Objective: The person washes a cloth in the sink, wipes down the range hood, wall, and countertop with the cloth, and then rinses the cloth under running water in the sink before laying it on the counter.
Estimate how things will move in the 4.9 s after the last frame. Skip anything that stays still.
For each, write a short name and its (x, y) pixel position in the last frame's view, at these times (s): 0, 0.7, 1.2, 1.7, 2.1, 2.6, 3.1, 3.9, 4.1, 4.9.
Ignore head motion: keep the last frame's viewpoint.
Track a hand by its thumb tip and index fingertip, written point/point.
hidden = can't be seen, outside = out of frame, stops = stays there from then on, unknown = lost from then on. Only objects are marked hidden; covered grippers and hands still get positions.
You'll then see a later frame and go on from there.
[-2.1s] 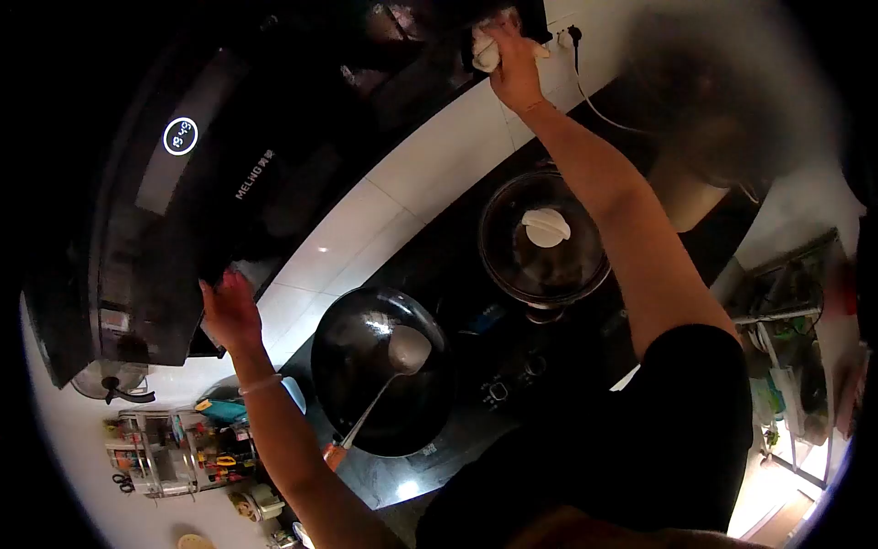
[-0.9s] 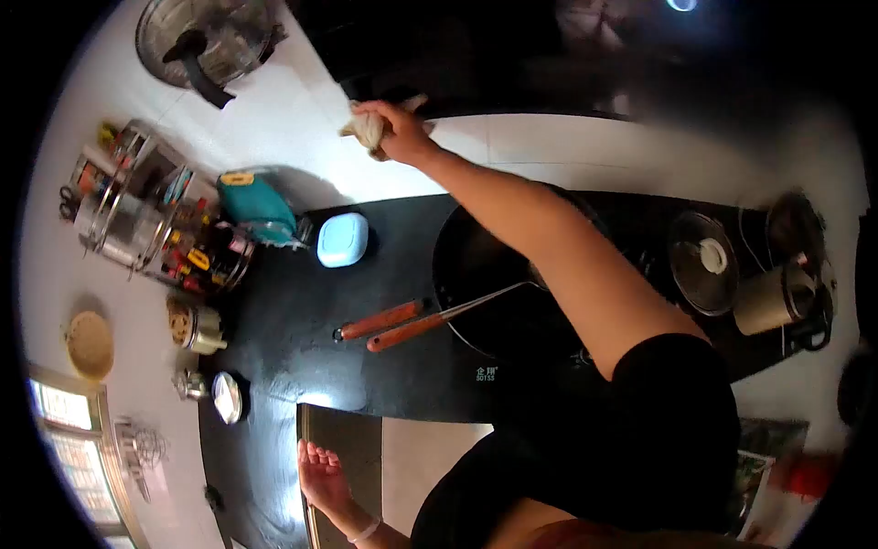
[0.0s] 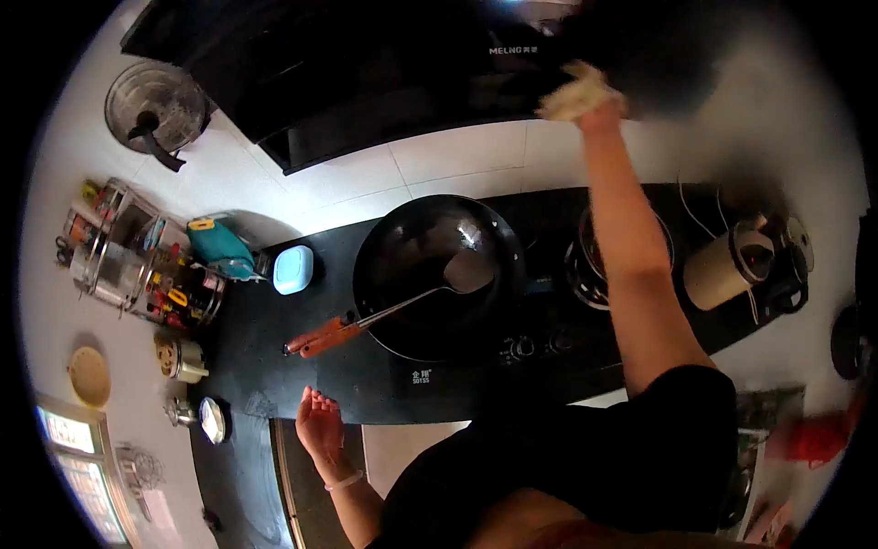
off-white cleaning cloth: (579, 95) (459, 299) (312, 492) outside (236, 539) (230, 529) (251, 516) outside outside outside
left hand: (304, 396)/(307, 389) (380, 463)/(382, 458) outside outside outside outside outside outside outside outside
right hand: (549, 87)/(543, 72) (455, 261)/(439, 270) (295, 477)/(291, 481) (239, 540)/(236, 542) (226, 533)/(220, 528) (223, 528)/(223, 522) (237, 509)/(234, 501) outside outside outside

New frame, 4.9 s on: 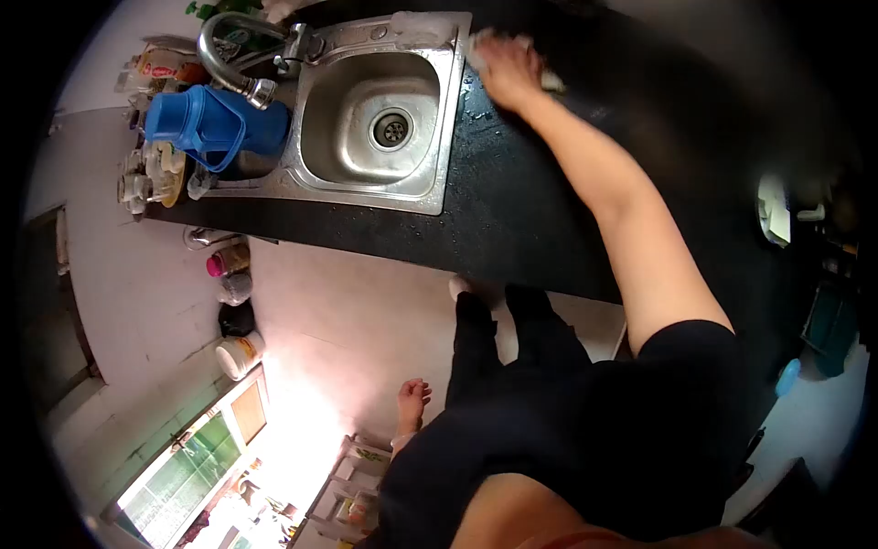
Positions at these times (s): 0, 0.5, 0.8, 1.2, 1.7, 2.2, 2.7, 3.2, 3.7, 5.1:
off-white cleaning cloth: (505, 58) (558, 238) (368, 242) (236, 240) (348, 138) (350, 134) (341, 133) (354, 136) (367, 140) (358, 126)
left hand: (420, 382)/(422, 380) (361, 329)/(365, 326) (329, 360)/(332, 359) (315, 358)/(319, 357) (248, 231)/(253, 225) (280, 74)/(280, 58) (328, 143)/(337, 141) (332, 129)/(343, 124) (357, 119)/(368, 132) (323, 119)/(342, 114)
right hand: (488, 68)/(482, 47) (537, 257)/(553, 232) (358, 248)/(353, 224) (243, 242)/(230, 232) (351, 114)/(345, 117) (351, 109)/(354, 113) (353, 114)/(352, 120) (380, 104)/(387, 100) (376, 100)/(377, 115) (381, 107)/(390, 92)

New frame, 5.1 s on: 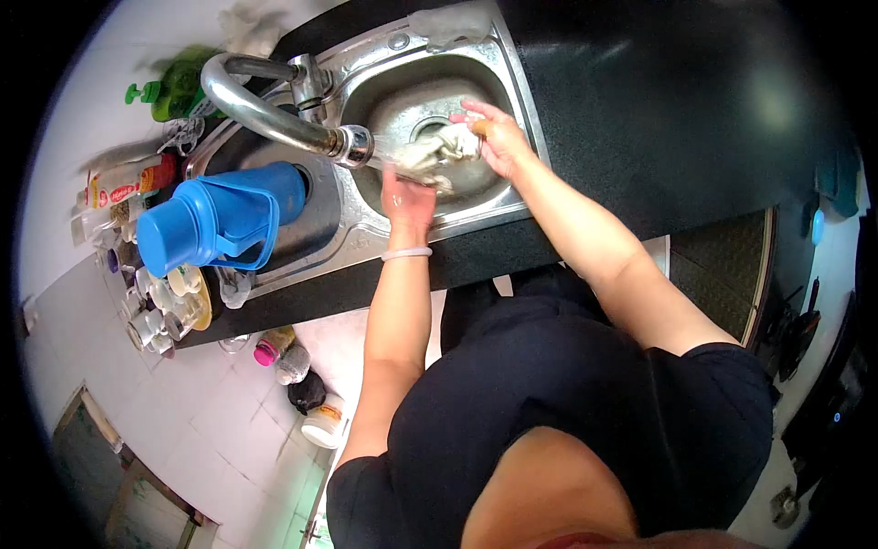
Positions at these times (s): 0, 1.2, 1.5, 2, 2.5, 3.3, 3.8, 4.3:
off-white cleaning cloth: (439, 150) (408, 152) (442, 143) (423, 146) (416, 149) (419, 152) (421, 154) (423, 161)
left hand: (389, 156)/(407, 143) (375, 142)/(389, 140) (394, 148)/(412, 151) (412, 137)/(422, 128) (399, 144)/(420, 135) (447, 154)/(444, 157) (407, 136)/(420, 133) (388, 167)/(399, 164)
right hand: (465, 122)/(457, 104) (437, 154)/(437, 153) (465, 100)/(464, 97) (394, 146)/(401, 143) (397, 176)/(404, 168) (397, 162)/(399, 155) (405, 145)/(414, 149) (380, 178)/(398, 178)

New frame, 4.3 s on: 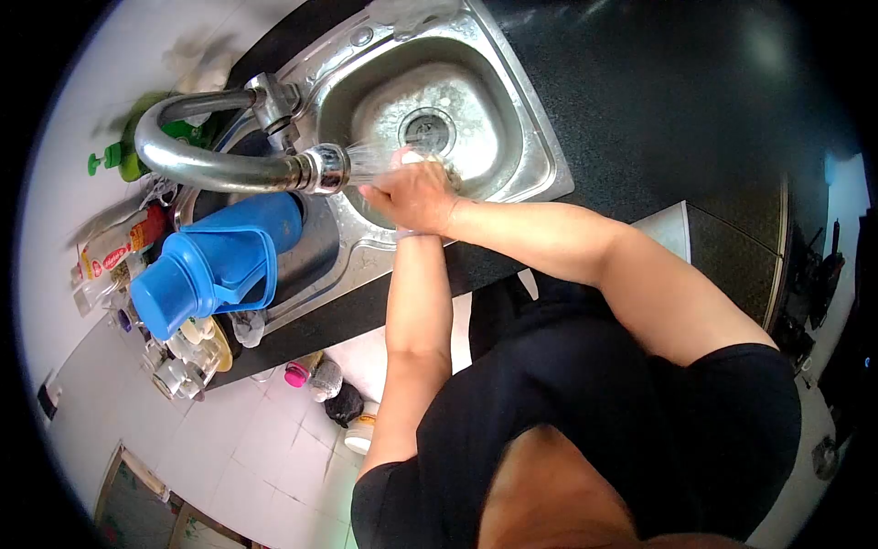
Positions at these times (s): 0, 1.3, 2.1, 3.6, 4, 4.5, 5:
off-white cleaning cloth: (416, 161) (430, 147) (398, 219) (470, 101) (428, 233) (378, 89) (330, 45)
left hand: (379, 174)/(391, 169) (400, 144)/(394, 131) (345, 231)/(342, 220) (369, 229)/(371, 220) (335, 251)/(331, 243) (342, 268)/(341, 261) (347, 260)/(349, 254)
right hand: (369, 192)/(390, 187) (418, 126)/(412, 126) (388, 218)/(389, 219) (525, 114)/(505, 111) (439, 261)/(429, 250) (380, 75)/(383, 67) (346, 83)/(313, 77)

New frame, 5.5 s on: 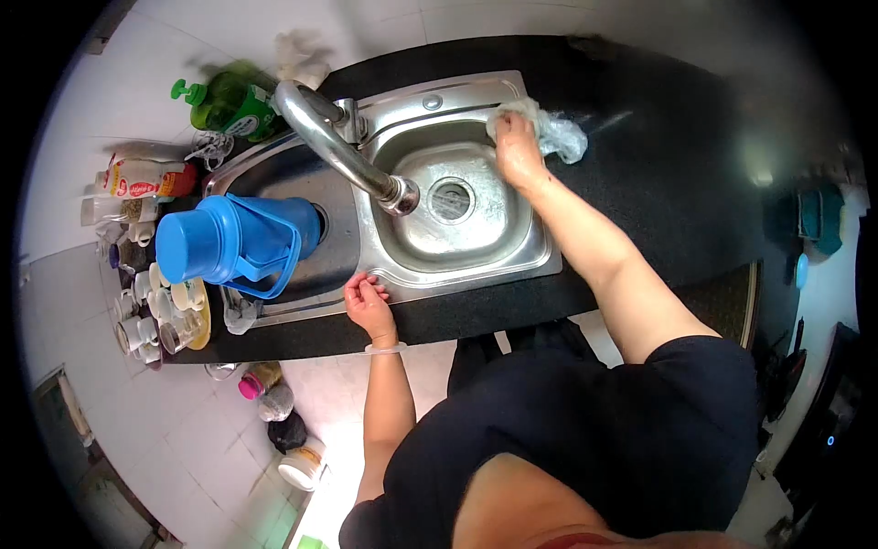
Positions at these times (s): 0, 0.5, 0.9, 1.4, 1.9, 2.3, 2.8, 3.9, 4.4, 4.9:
off-white cleaning cloth: (510, 119) (430, 225) (440, 224) (457, 224) (482, 235) (489, 235) (521, 211) (363, 81) (537, 80) outside
left hand: (364, 280)/(366, 275) (392, 207)/(415, 199) (421, 204)/(437, 198) (440, 206)/(450, 204) (488, 216)/(499, 202) (479, 189)/(489, 207) (491, 190)/(499, 201) (445, 264)/(443, 258) stops
right hand: (504, 140)/(497, 121) (428, 219)/(417, 207) (410, 227)/(423, 232) (456, 193)/(443, 201) (469, 248)/(481, 254) (479, 263)/(487, 259) (529, 220)/(518, 206) (364, 101)/(351, 88) (554, 69)/(548, 60) outside

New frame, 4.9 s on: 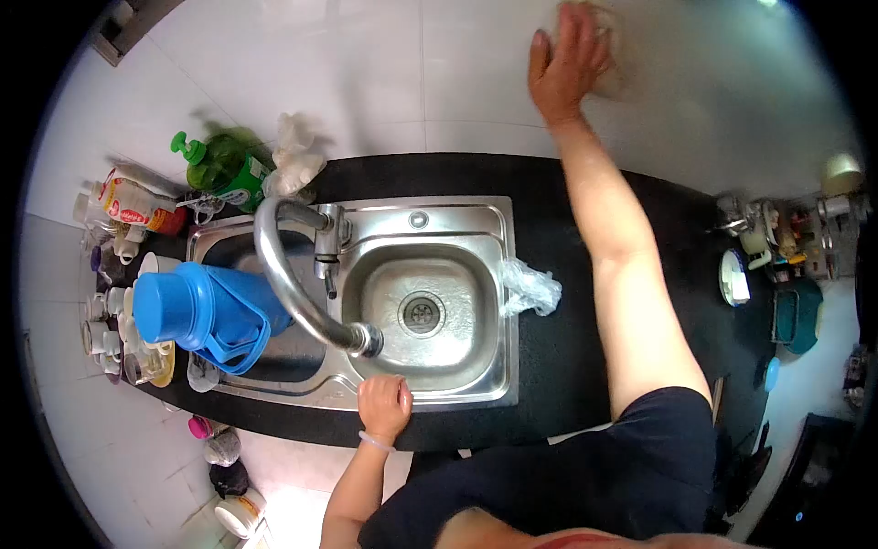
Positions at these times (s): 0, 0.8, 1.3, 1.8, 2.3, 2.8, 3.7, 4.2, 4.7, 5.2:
off-white cleaning cloth: (598, 49) outside (479, 30) (625, 104) outside outside (143, 46) outside (549, 145) (412, 327)
left hand: (404, 388)/(401, 384) (400, 388)/(396, 386) (403, 390)/(400, 386) (409, 389)/(406, 386) (407, 391)/(405, 388) (412, 392)/(408, 389) (398, 392)/(393, 394) (406, 390)/(400, 390) (408, 386)/(404, 384) (377, 321)/(391, 316)
right hand: (551, 27)/(565, 5) (265, 24)/(235, 8) (451, 68)/(421, 51) (641, 89)/(664, 106) outside outside (127, 86)/(116, 81) outside (581, 137)/(583, 117) (366, 336)/(371, 327)

